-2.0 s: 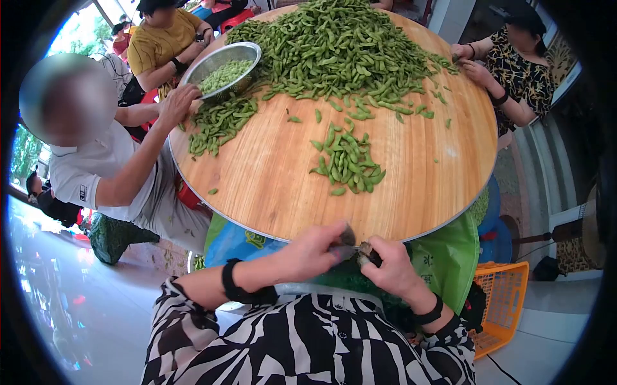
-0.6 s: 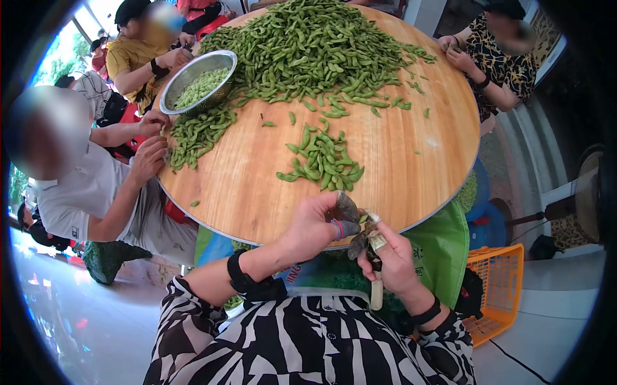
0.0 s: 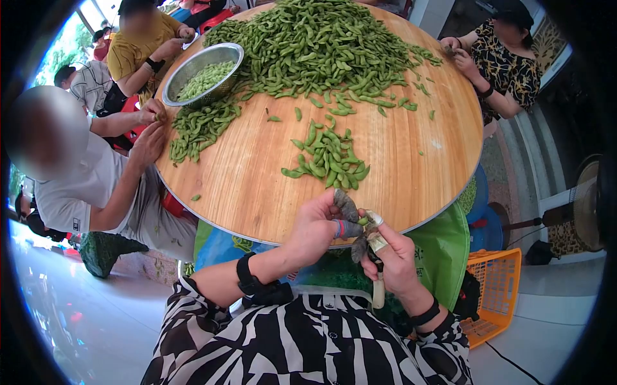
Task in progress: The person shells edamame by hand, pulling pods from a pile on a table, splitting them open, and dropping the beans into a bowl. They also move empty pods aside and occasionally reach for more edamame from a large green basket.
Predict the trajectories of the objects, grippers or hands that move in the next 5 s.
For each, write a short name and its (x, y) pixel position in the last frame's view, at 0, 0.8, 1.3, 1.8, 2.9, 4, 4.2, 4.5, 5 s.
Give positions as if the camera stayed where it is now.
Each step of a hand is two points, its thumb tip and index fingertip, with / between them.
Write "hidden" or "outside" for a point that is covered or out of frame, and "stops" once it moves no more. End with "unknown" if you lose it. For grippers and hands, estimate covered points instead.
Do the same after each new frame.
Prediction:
small white-handled knife: (379, 279) (378, 276) (378, 266) (378, 258) (374, 270) (370, 273) (374, 274) (377, 274) (363, 278)
green edamame pod: (362, 220) (361, 220) (365, 234) (288, 205) (216, 162) stops
green edamame pod: (291, 173) (291, 173) (291, 173) (291, 173) (327, 199) (349, 212) (351, 213) (351, 217) (300, 202)
left hand: (353, 228)/(353, 213) (351, 224)/(351, 211) (356, 225)/(357, 216) (282, 208)/(288, 199) (323, 203)/(325, 189) (341, 212)/(340, 197) (345, 213)/(343, 197) (342, 217)/(342, 201) (253, 205)/(264, 193)
right hand: (374, 238)/(361, 214) (372, 236)/(358, 214) (372, 243)/(365, 217) (365, 261)/(365, 249) (365, 227)/(348, 213) (364, 227)/(349, 207) (367, 228)/(351, 206) (364, 232)/(350, 212) (356, 277)/(351, 262)

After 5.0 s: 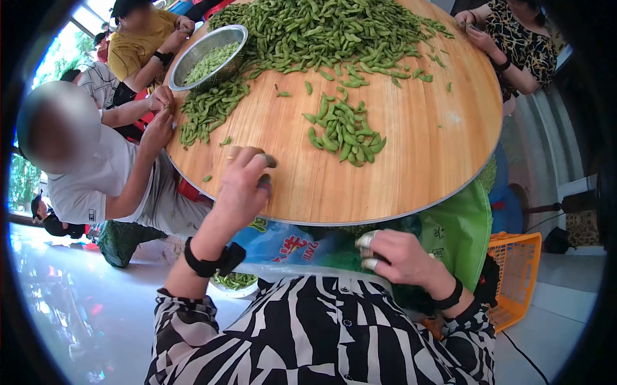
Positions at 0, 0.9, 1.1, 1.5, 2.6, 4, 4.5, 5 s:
small white-handled knife: (380, 258) hidden hidden hidden hidden (388, 245) (400, 237) (410, 230)
green edamame pod: (311, 177) (233, 158) stops
green edamame pod: hidden hidden hidden hidden (346, 253) (355, 177) (386, 204) (370, 214)
left hand: (263, 182)/(273, 168) (349, 236)/(357, 225) (367, 230)/(366, 223) (361, 232)/(361, 226) (337, 255)/(349, 248) (358, 185)/(350, 157) (373, 195)/(375, 178) (366, 220)/(375, 202)
right hand: (372, 257)/(367, 240) (383, 291)/(377, 282) (384, 289)/(379, 281) (383, 288)/(378, 280) (375, 283)/(371, 273) (380, 195)/(362, 174) (395, 219)/(386, 192) (396, 232)/(395, 216)

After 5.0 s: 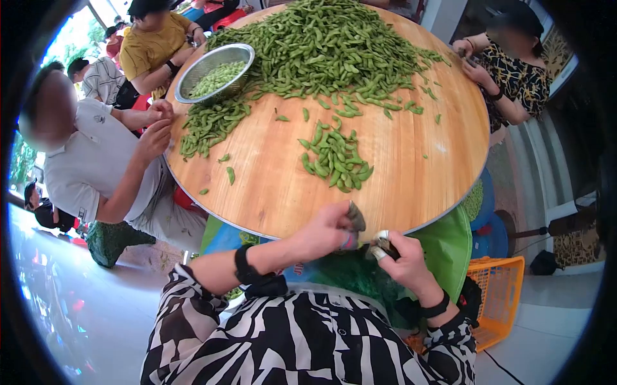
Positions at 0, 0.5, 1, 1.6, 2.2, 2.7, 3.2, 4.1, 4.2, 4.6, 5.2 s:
small white-handled knife: (390, 252) (398, 233) (374, 247) (362, 256) (372, 259) (380, 266) (387, 272) (383, 262) (382, 259) (378, 254) (369, 258)
green edamame pod: (353, 236) hidden hidden (247, 179) stops
green edamame pod: hidden hidden (301, 165) (351, 198) (355, 208) (368, 220) (369, 232) (366, 236) (363, 237) (359, 250) (352, 255)
left hand: (350, 242)/(359, 226) (302, 164)/(305, 155) (296, 173)/(295, 154) (342, 206)/(342, 185) (345, 211)/(342, 185) (362, 213)/(362, 198) (360, 225)/(369, 207) (357, 239)/(366, 219) (351, 239)/(360, 219) (345, 247)/(355, 236) (338, 257)/(343, 245)
right hand: (377, 253)/(377, 239) (384, 238)/(379, 220) (364, 210)/(349, 192) (363, 212)/(351, 190) (363, 224)/(352, 200) (379, 234)/(372, 211) (380, 241)/(366, 226) (366, 243)/(368, 236) (364, 248)/(365, 238) (363, 257)/(364, 245) (363, 263)/(361, 253)

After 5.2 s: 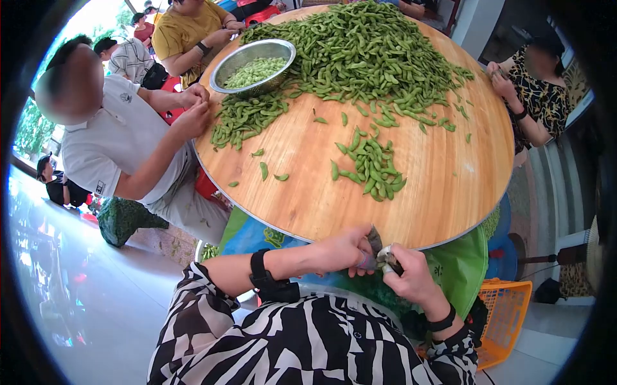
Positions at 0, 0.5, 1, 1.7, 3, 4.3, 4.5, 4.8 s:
small white-handled knife: (396, 268) (403, 267) (420, 274) (423, 281) (410, 283) (405, 285) (404, 285) (413, 280)
green edamame pod: (335, 170) (335, 170) (335, 170) (335, 170) (398, 220) (397, 231) (397, 230) (405, 232)
left hand: (367, 264)/(372, 253) (255, 173)/(260, 164) (175, 200)/(181, 180) (195, 116)/(198, 112) (396, 219)/(396, 218) (375, 235)/(392, 223) (386, 237)/(396, 223) (393, 229)/(393, 235)
right hand: (389, 272)/(389, 262) (391, 270)/(389, 261) (419, 240)/(409, 236) (436, 243)/(421, 233) (413, 243)/(401, 216) (406, 239)/(392, 220) (408, 239)/(393, 221) (409, 247)/(403, 229)

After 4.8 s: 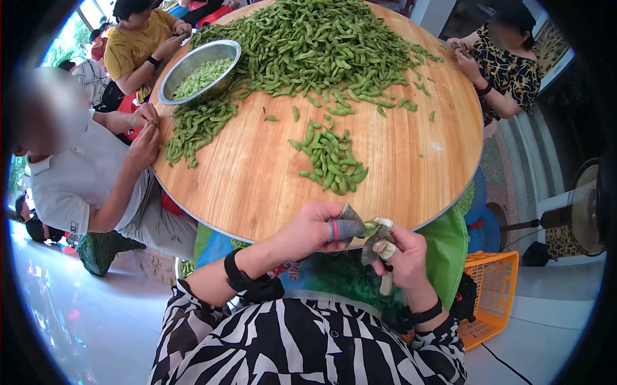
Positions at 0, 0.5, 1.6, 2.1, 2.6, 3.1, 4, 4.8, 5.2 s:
small white-handled knife: (387, 276) (387, 265) (382, 274) (374, 278) (379, 277) (384, 285) (385, 280) (378, 248) (373, 258)
green edamame pod: (370, 228) (372, 244) (198, 203) stops
green edamame pod: (311, 176) (311, 176) hidden (352, 215) (354, 221) (360, 224) (353, 226) (358, 232) (317, 219)
left hand: (357, 226)/(358, 232) (366, 231)/(364, 238) (306, 190)/(307, 180) (350, 229)/(348, 203) (346, 230)/(342, 196) (349, 234)/(351, 212) (351, 225)/(354, 223) (343, 240)/(349, 219) (309, 230)/(316, 217)
right hand: (377, 243)/(369, 223) (368, 252)/(371, 237) (370, 254)/(360, 244) (372, 236)/(355, 211) (368, 237)/(354, 216) (383, 235)/(359, 217) (373, 238)/(360, 220) (361, 247)/(365, 234) (357, 263)/(356, 255)

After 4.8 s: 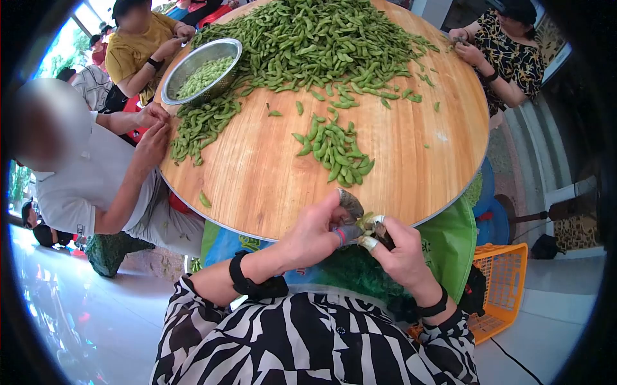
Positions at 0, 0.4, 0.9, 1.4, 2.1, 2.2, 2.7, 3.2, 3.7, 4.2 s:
small white-handled knife: (386, 241) (380, 250) (385, 269) (390, 265) (388, 263) (389, 264) (393, 263) (397, 237) (397, 257) (411, 254)
green edamame pod: (204, 199) (204, 199) (210, 187) hidden hidden hidden hidden hidden hidden hidden
green edamame pod: (365, 224) (322, 212) hidden hidden hidden hidden hidden hidden hidden hidden
green edamame pod: hidden hidden hidden hidden (370, 204) (370, 204) (373, 214) (385, 227) hidden hidden
left hand: (350, 232)/(355, 212) (316, 223)/(322, 210) (211, 196)/(211, 185) (307, 160)/(310, 149) (363, 210)/(360, 187) (363, 211)/(359, 186) (362, 212)/(362, 191) (374, 226)/(377, 205) (231, 230)/(226, 224) (296, 144)/(300, 136)
right hand: (368, 240)/(372, 226) (365, 257)/(364, 247) (376, 245)/(361, 240) (386, 228)/(366, 215) (382, 223)/(368, 198) (381, 222)/(367, 199) (382, 229)/(370, 206) (382, 237)/(380, 220) (383, 265)/(384, 253) (394, 216)/(376, 203)

